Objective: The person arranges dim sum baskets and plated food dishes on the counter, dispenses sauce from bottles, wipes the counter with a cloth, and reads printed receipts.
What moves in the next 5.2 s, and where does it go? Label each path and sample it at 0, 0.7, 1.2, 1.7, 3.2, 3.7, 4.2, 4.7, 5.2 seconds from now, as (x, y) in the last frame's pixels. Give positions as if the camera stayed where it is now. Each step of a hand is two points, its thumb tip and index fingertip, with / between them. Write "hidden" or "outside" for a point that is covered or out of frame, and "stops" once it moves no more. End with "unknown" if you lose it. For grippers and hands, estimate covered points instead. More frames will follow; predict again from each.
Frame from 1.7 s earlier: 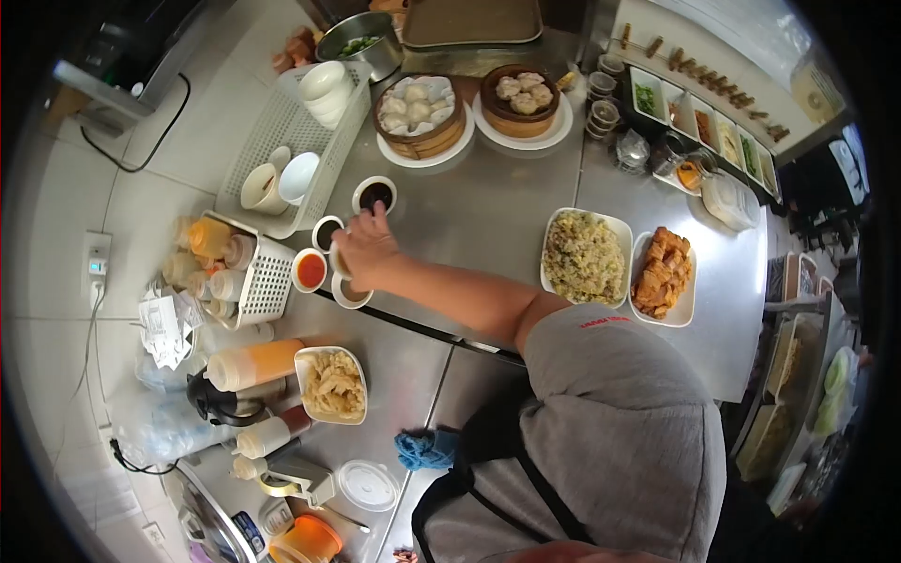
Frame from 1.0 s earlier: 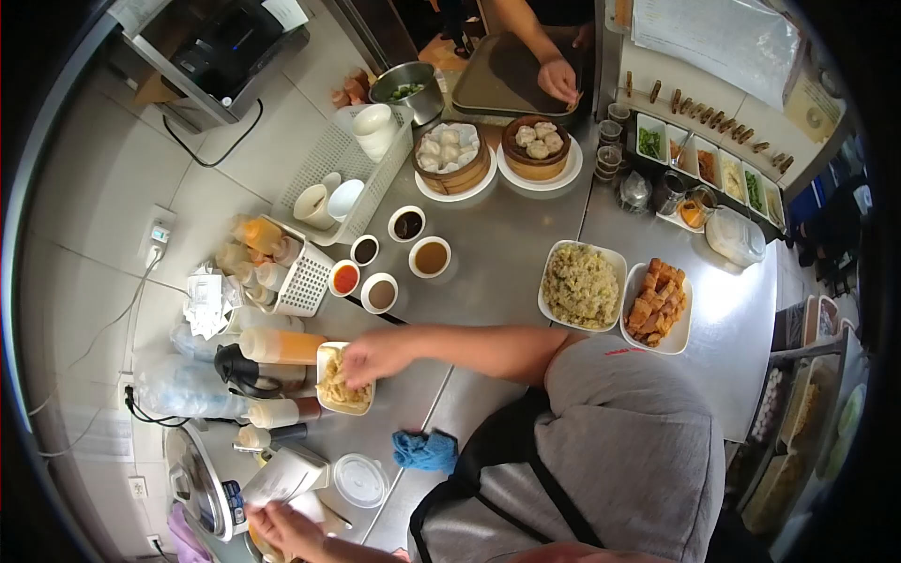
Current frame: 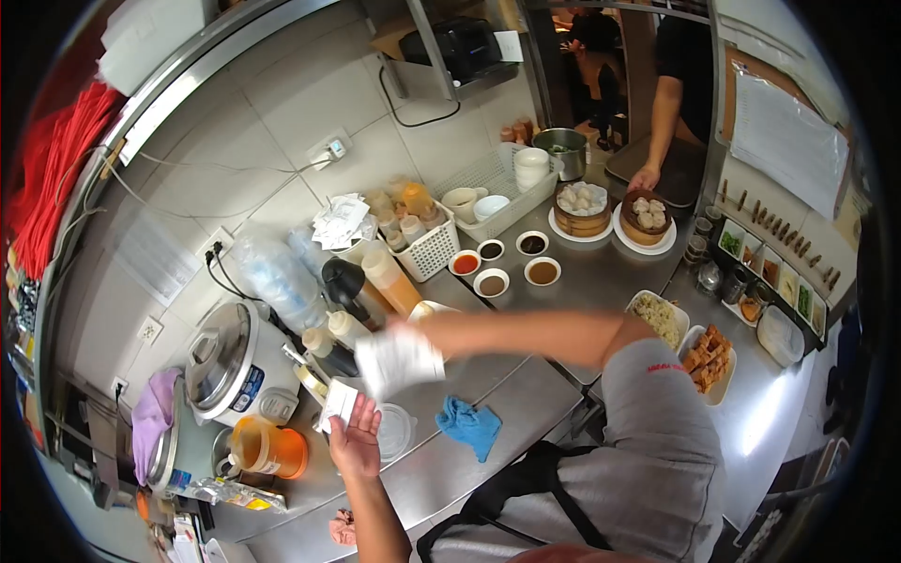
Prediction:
printed paper receipt: (398, 360) (393, 11) hidden hidden hidden hidden hidden hidden hidden
printed paper receipt: (339, 404) (342, 406) (341, 409) (366, 503) hidden hidden hidden hidden hidden
short printed paper receipt: hidden hidden (314, 404) (338, 509) hidden hidden hidden hidden hidden
left hand: (329, 417)/(347, 398) (337, 416)/(351, 403) (348, 421)/(354, 409) (387, 519)/(386, 505) unknown
right hand: (408, 339)/(392, 332) (414, 8)/outside (390, 52)/(392, 37) (314, 494)/(340, 504) unknown

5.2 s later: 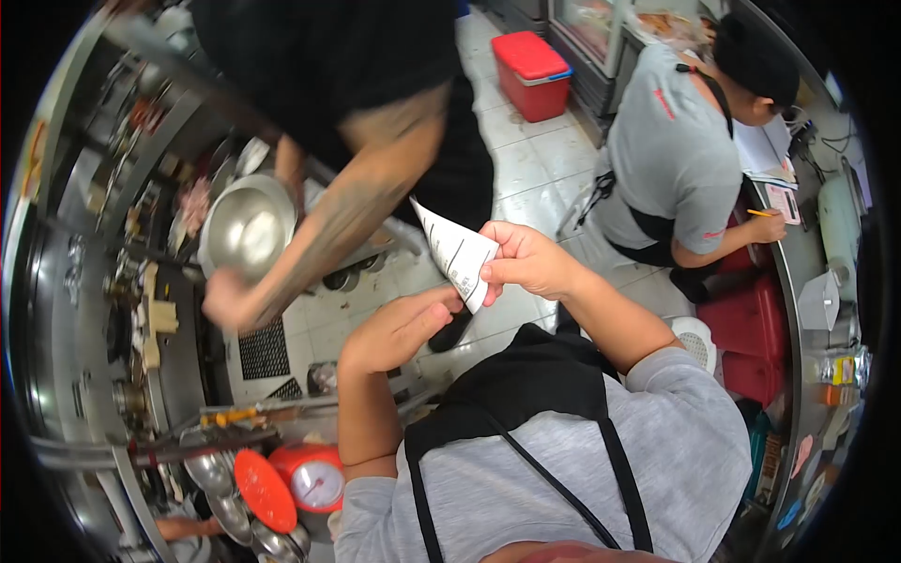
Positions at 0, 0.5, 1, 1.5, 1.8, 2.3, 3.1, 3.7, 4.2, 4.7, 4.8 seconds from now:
short printed paper receipt: (459, 255) (535, 62) (440, 20) (387, 10) outside (207, 4) hidden hidden hidden hidden hidden
left hand: (442, 305)/(459, 288) (516, 55)/(507, 56) (419, 17)/(416, 18) (388, 14)/(391, 16) outside/(310, 1) (209, 7)/(208, 10) (204, 7)/(203, 10) (361, 66)/(360, 70) (480, 70)/(488, 81) (534, 153)/(534, 154) (552, 166)/(554, 170)
right hand: (482, 268)/(474, 256) (563, 72)/(550, 66) (466, 25)/(457, 21) (435, 22)/(432, 20) (449, 21)/(449, 21) (397, 20)/(396, 20) (371, 55)/(372, 56) (345, 85)/(343, 91) (398, 145)/(396, 154) (426, 244)/(419, 243) (452, 278)/(444, 277)

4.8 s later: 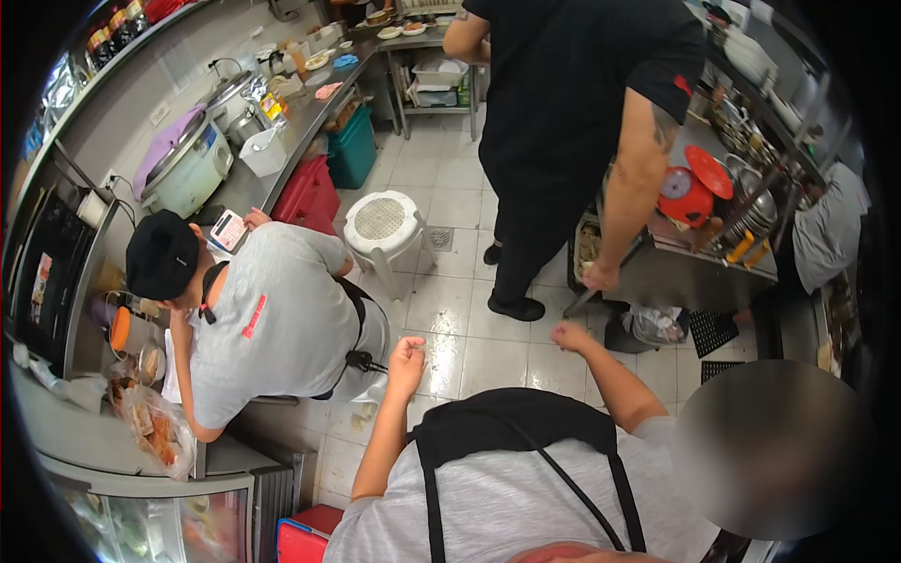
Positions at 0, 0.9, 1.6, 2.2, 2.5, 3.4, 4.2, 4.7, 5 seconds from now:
pink cloth: (328, 90) (328, 90) (328, 90) (328, 90) (328, 90) (328, 90) (328, 90) (320, 92) (309, 98)
white rice paddle: hidden hidden hidden hidden hidden hidden hidden (252, 87) (241, 111)
left hand: (424, 349)/(424, 346) (387, 157)/(388, 158) (397, 115)/(398, 115) (321, 33)/(322, 34) (351, 13)/(355, 15) (363, 5)/(361, 6) (318, 52)/(318, 53) (328, 85)/(318, 85) (317, 92)/(307, 92)
right hand: (550, 336)/(555, 342) (467, 111)/(465, 111) (443, 111)/(442, 113) (406, 72)/(408, 75) (417, 57)/(418, 59) (390, 30)/(393, 33) (340, 46)/(340, 48) (257, 83)/(254, 87) (245, 111)/(243, 115)

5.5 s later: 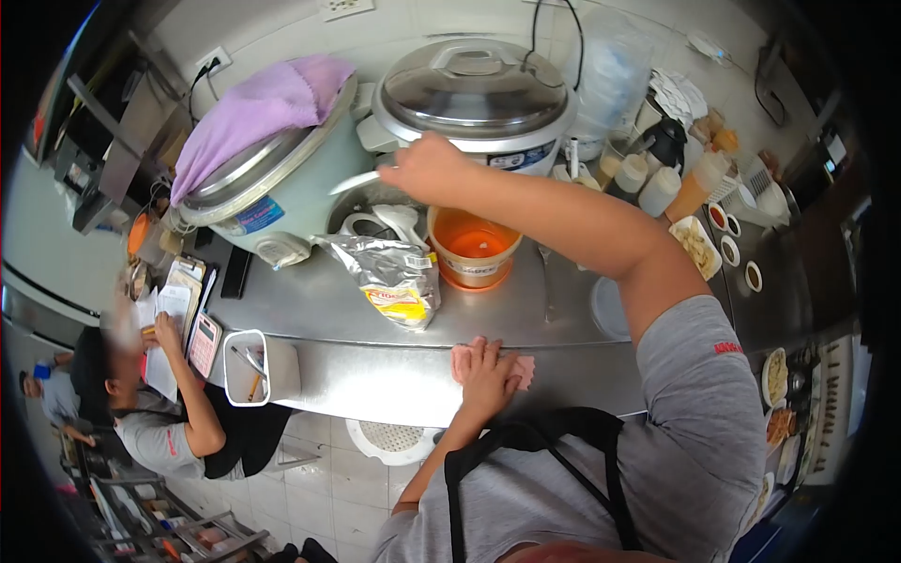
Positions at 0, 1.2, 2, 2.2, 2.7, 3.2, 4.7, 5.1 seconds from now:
pink cloth: (493, 367) (501, 335) stops
white rice paddle: (360, 180) (803, 366) (794, 372) (799, 373) (802, 376) (799, 380) (811, 286) (456, 215)
left hand: (515, 379)/(514, 351) (758, 371)/(756, 359) (768, 360)/(775, 344) (768, 361)/(776, 343) (771, 364)/(785, 344) unknown
right hand: (411, 179)/(399, 174) (800, 394)/(802, 375) (787, 396)/(790, 380) (792, 401)/(795, 383) (794, 404)/(798, 388) (792, 402)/(795, 391) (777, 372)/(782, 345) (687, 350)/(696, 328)

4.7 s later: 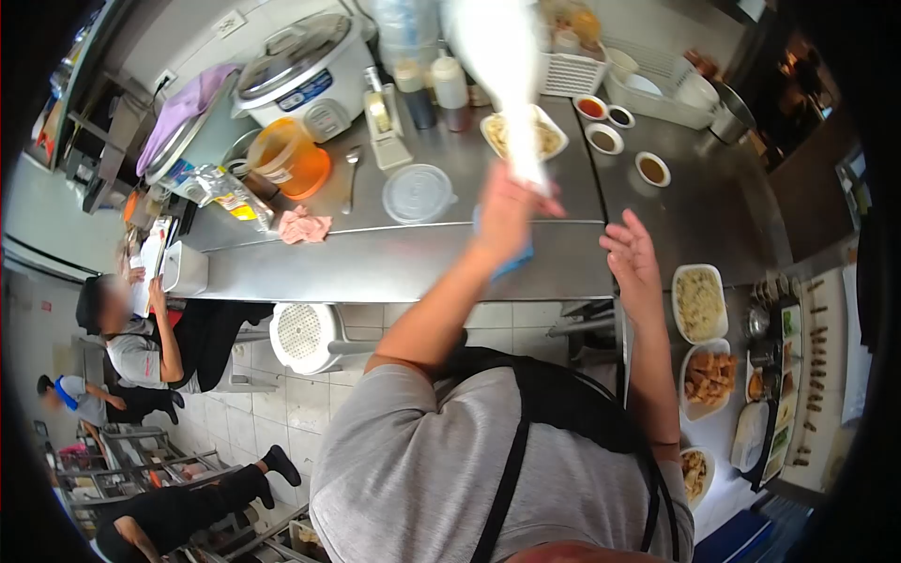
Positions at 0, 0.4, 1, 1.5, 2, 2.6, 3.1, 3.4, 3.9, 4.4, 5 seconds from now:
blue cloth: (512, 255) (489, 226) (564, 226) (658, 338) (671, 354) (656, 238) (653, 354) stops
white rice paddle: (504, 63) (228, 145) hidden hidden hidden hidden hidden hidden hidden hidden hidden
square plate of fried rice: (698, 303) (698, 303) (698, 303) (698, 303) (702, 304) (680, 301) (670, 258) stops
wooden clothespin: (736, 304) (736, 304) (736, 304) (736, 304) (736, 304) (736, 304) (729, 285) (754, 280) (820, 296) stops
left hand: (533, 179)/(533, 163) (223, 156)/(234, 147) (232, 147)/(247, 135) (607, 236)/(610, 241) (682, 283)/(688, 280) (657, 265)/(657, 238) (638, 243)/(642, 218) stops
right hand: (614, 254)/(625, 216) (482, 232)/(491, 206) (546, 250)/(548, 233) (645, 350)/(656, 351) (684, 363)/(691, 354) (706, 273)/(698, 253) (721, 296)/(723, 292) (750, 292)/(749, 287) (818, 298)/(821, 294) (823, 352)/(822, 359) (823, 357)/(826, 356)

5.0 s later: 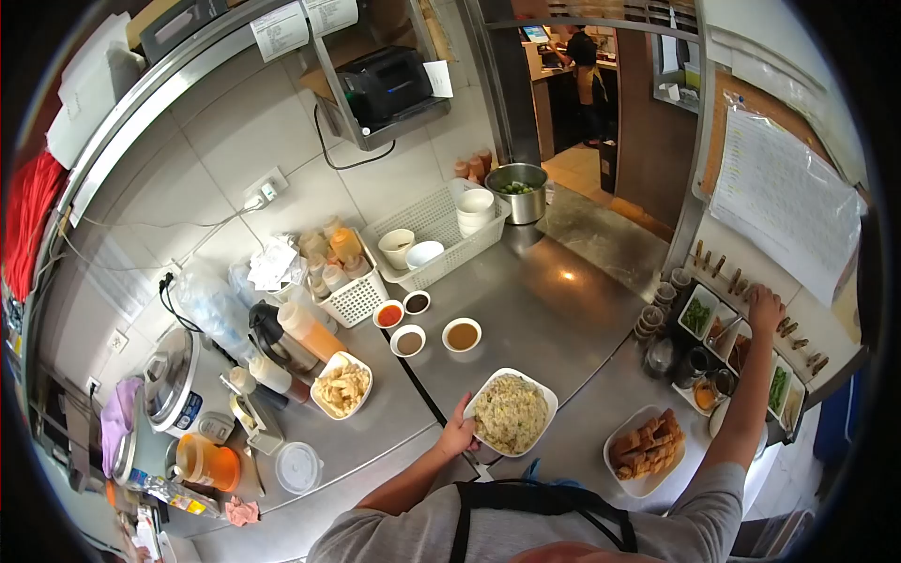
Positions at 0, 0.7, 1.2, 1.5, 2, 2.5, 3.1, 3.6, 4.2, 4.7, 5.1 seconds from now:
blue cloth: (549, 477) (549, 477) (549, 477) (549, 477) (549, 477) (549, 477) (549, 477) (544, 480) outside (652, 478) (584, 392)
square plate of fried rice: (510, 412) (510, 412) (509, 412) (510, 412) (542, 349) (553, 283) (550, 260) stops
square plate of fried pork: (646, 449) (646, 449) (646, 449) (646, 449) (646, 449) (634, 415) (602, 287) stops
round plate of noodles: (687, 544) (687, 544) (687, 544) (687, 544) (687, 544) (687, 544) (687, 544) (687, 544) (673, 547) (599, 470) (583, 462)
wooden clothespin: hidden (748, 293) (739, 267) (680, 289) (575, 321) (582, 263) (582, 246) stops
left hand: (473, 421)/(469, 397) (475, 421)/(471, 395) (475, 418)/(469, 394) (475, 418)/(469, 394) (513, 357)/(509, 340) (526, 284)/(518, 283) (523, 261)/(513, 255) (595, 319)/(595, 308) (660, 522)/(673, 508) (558, 469)/(558, 453) (592, 407)/(585, 411)
right hand: (756, 296)/(759, 289) (756, 289)/(755, 289) (751, 268)/(749, 261) (554, 373)/(558, 371) (593, 489)/(587, 498) (633, 449)/(639, 440) (606, 308)/(605, 307) (544, 507)/(548, 488) outside (653, 474)/(656, 467) (590, 402)/(591, 399)

